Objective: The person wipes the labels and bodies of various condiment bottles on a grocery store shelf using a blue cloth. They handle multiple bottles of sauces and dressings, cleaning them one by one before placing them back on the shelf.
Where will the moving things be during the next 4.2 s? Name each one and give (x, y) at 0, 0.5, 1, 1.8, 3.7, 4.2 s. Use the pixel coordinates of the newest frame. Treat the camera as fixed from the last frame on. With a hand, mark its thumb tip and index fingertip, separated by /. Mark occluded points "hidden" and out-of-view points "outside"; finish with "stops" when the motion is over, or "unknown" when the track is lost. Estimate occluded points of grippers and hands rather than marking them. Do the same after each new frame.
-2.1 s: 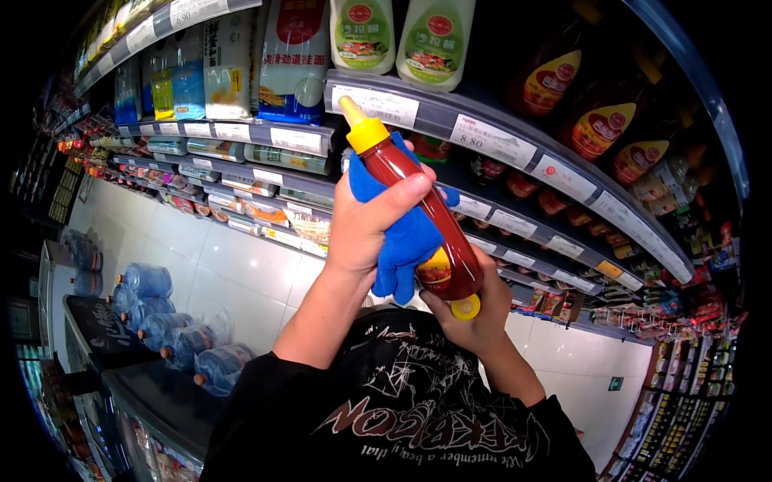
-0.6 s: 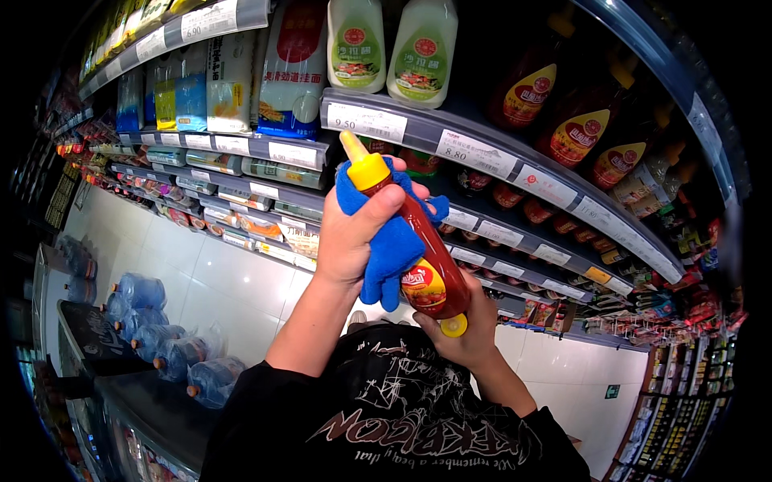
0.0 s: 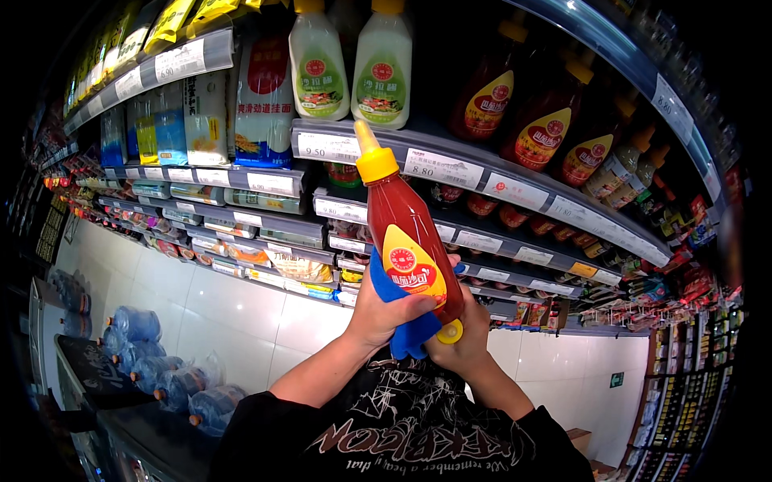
blue cleaning cloth: (404, 316) (371, 313) (383, 344) (406, 370) (384, 349) (382, 349)
red ketchup bottle with yellow cap: (407, 241) (380, 242) (410, 287) (536, 183) (476, 93) (481, 96)
red ketchup bottle with yellow cap: (448, 334) (447, 325) (391, 393) (406, 410) (394, 382) (392, 381)
left hand: (434, 297)/(423, 236) (395, 284)/(391, 244) (412, 349)/(423, 292) (373, 421)/(438, 372) (367, 396)/(410, 354) (365, 399)/(408, 351)
right hand: (407, 329)/(441, 277) (472, 272)/(462, 293) (416, 370)/(434, 334) (528, 153)/(548, 143) (472, 27)/(499, 33) (476, 30)/(503, 32)

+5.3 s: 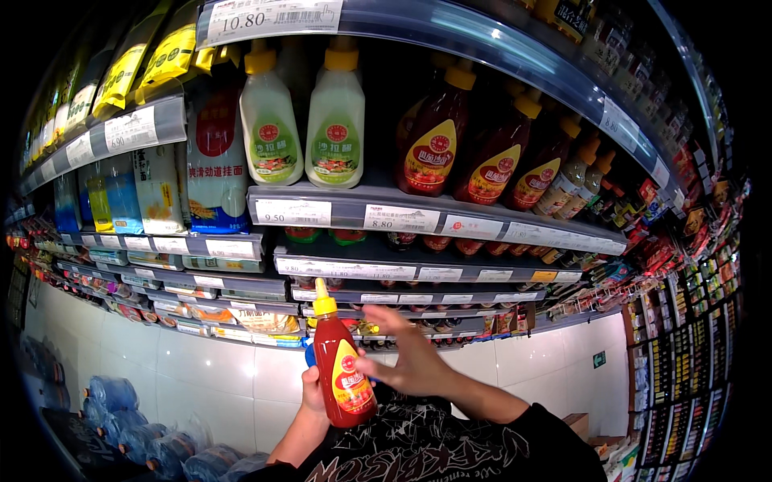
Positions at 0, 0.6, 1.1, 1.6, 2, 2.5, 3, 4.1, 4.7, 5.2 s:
blue cleaning cloth: (311, 354) (326, 355) (370, 381) (341, 365) (320, 355) (363, 385) (371, 391) (344, 372) (353, 380) (352, 378)
red ketchup bottle with yellow cap: (340, 365) (409, 338) (364, 325) (353, 341) (353, 355) (369, 350) (378, 320) (395, 326) (471, 203) (457, 167)
left hand: (311, 365)/(350, 342) (288, 343)/(333, 301) (327, 355)/(359, 325) (331, 332)/(336, 301) (304, 321)/(315, 281) (343, 375)/(363, 303) (379, 367)/(384, 313) (321, 323)/(350, 327) (338, 337)/(351, 353) (338, 337)/(351, 353)
right hand: (360, 362)/(370, 313) (405, 356)/(408, 319) (383, 341)/(389, 309) (358, 382)/(369, 337) (381, 362)/(362, 361) (441, 374)/(433, 333) (426, 346)/(418, 258) (396, 330)/(399, 305) (465, 190)/(473, 187) (449, 135)/(451, 136)

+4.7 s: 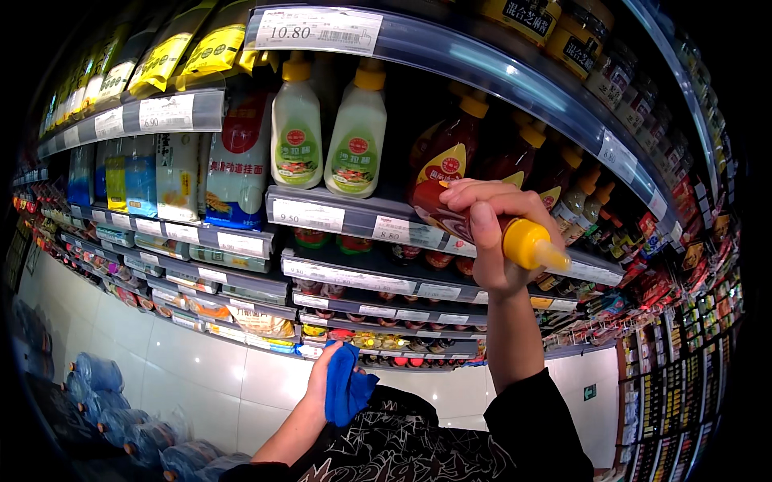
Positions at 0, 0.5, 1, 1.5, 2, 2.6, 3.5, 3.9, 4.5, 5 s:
blue cleaning cloth: (346, 384) (346, 383) (346, 383) (351, 381) (349, 382) (343, 387) (336, 388) (340, 388) (277, 362) (252, 353)
red ketchup bottle with yellow cap: (476, 221) (467, 188) (451, 166) (436, 162) (445, 167) (455, 167) stops
white salad dressing bottle with green label: (357, 137) (357, 137) (357, 137) (357, 137) (357, 137) (357, 137) (352, 225) (362, 322) (286, 329) (263, 336)
left hand: (336, 341)/(347, 359) (336, 342)/(347, 358) (336, 342)/(350, 355) (342, 340)/(354, 357) (339, 342)/(353, 361) (378, 383)/(372, 363) (341, 378)/(350, 367) (316, 350)/(335, 322) (277, 323)/(286, 308) (228, 327)/(249, 311)
right hand: (472, 206)/(479, 204) (462, 157)/(463, 159) (445, 125)/(457, 124) (433, 105)/(447, 94) (458, 116)/(480, 108) (419, 206)/(436, 178) (346, 214)/(381, 184) (350, 323)/(363, 282) (276, 342)/(295, 298) (268, 375)/(293, 355)

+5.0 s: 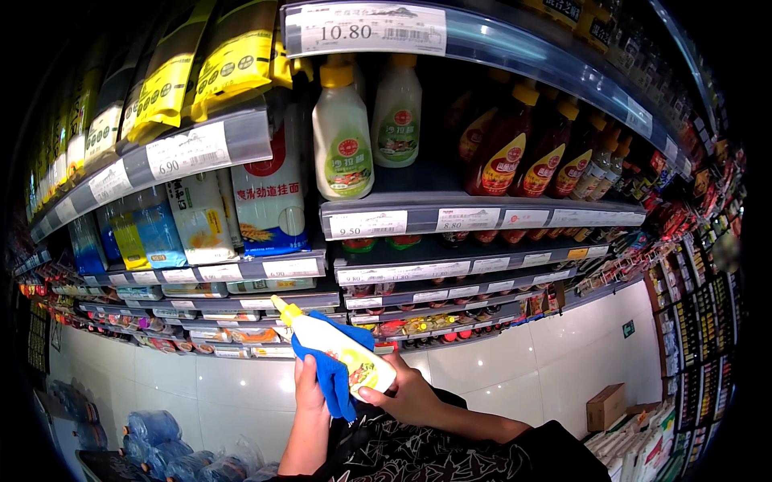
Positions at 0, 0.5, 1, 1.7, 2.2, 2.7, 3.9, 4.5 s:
blue cleaning cloth: (333, 374) (357, 367) (414, 384) (419, 400) (365, 346) (367, 367) (410, 397) (393, 365)
white salad dressing bottle with green label: (341, 354) (371, 362) (402, 348) (456, 349) (391, 375) (414, 366) (447, 346) (418, 322)
left hand: (303, 356)/(315, 332) (336, 349)/(347, 316) (408, 371)/(397, 329) (412, 383)/(434, 342) (365, 331)/(400, 327) (351, 321)/(389, 336) (421, 393)/(433, 335) (377, 336)/(385, 320)
right hand: (360, 391)/(375, 364) (396, 388)/(387, 386) (433, 409)/(444, 351) (456, 346)/(463, 327) (372, 407)/(380, 400) (400, 389)/(412, 381) (459, 327)/(454, 310) (422, 316)/(430, 292)

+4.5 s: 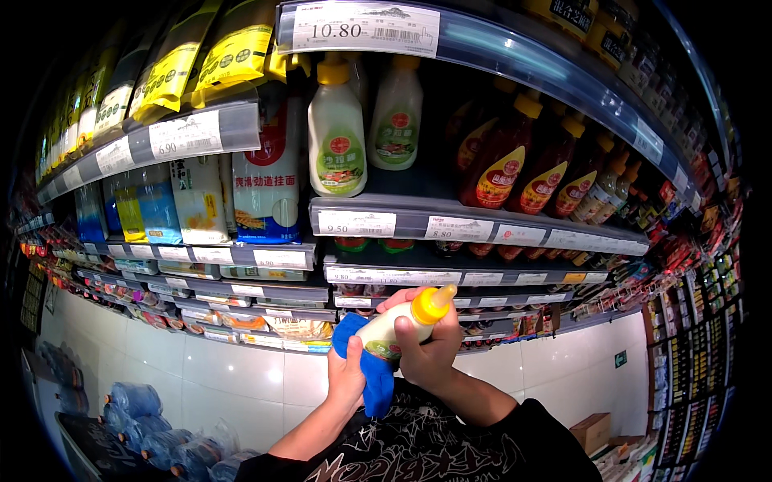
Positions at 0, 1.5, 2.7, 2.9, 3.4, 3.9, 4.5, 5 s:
blue cleaning cloth: (368, 368) (380, 377) (377, 377) (377, 376) (373, 377) (375, 379) (367, 386) (345, 342)
white salad dressing bottle with green label: (396, 328) (439, 148) (442, 142) (442, 142) (439, 141) (443, 142) (422, 167) (433, 298)
left hand: (354, 336)/(366, 322) (367, 342)/(379, 344) (363, 341)/(375, 345) (363, 340)/(375, 344) (359, 340)/(374, 346) (361, 342)/(376, 349) (368, 370)/(394, 357) (287, 315)/(366, 279)
right hand: (396, 321)/(408, 299) (431, 107)/(442, 101) (443, 89)/(477, 102) (446, 94)/(478, 107) (448, 92)/(472, 107) (460, 95)/(472, 87) (448, 166)/(487, 124) (510, 238)/(487, 236)

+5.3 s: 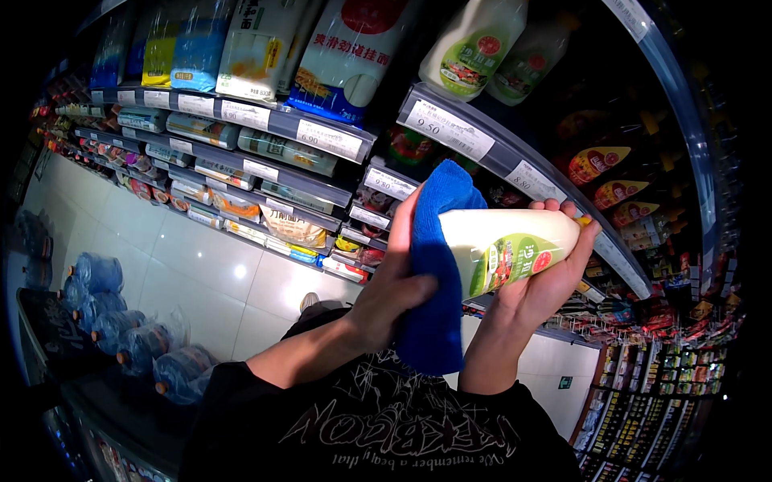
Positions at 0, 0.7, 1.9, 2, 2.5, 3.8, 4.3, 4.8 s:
blue cleaning cloth: (434, 271) (423, 249) (412, 272) (417, 277) (412, 275) (401, 268) (366, 291) (398, 322)
white salad dressing bottle with green label: (507, 248) (511, 256) (506, 249) (515, 253) (508, 262) (496, 315) (479, 320) (499, 299)
left hand: (434, 258)/(436, 193) (401, 206)/(434, 195) (442, 318)/(399, 217) (441, 325)/(403, 220) (439, 296)/(407, 217) (400, 219)/(427, 203) (364, 236)/(442, 223) (420, 270)/(438, 282)
right hand: (592, 228)/(574, 217) (592, 263)/(605, 242) (606, 247)/(612, 230) (613, 257)/(621, 238) (616, 285)/(631, 263) (553, 391)/(611, 364) (585, 380)/(629, 347) (531, 300)/(572, 254)

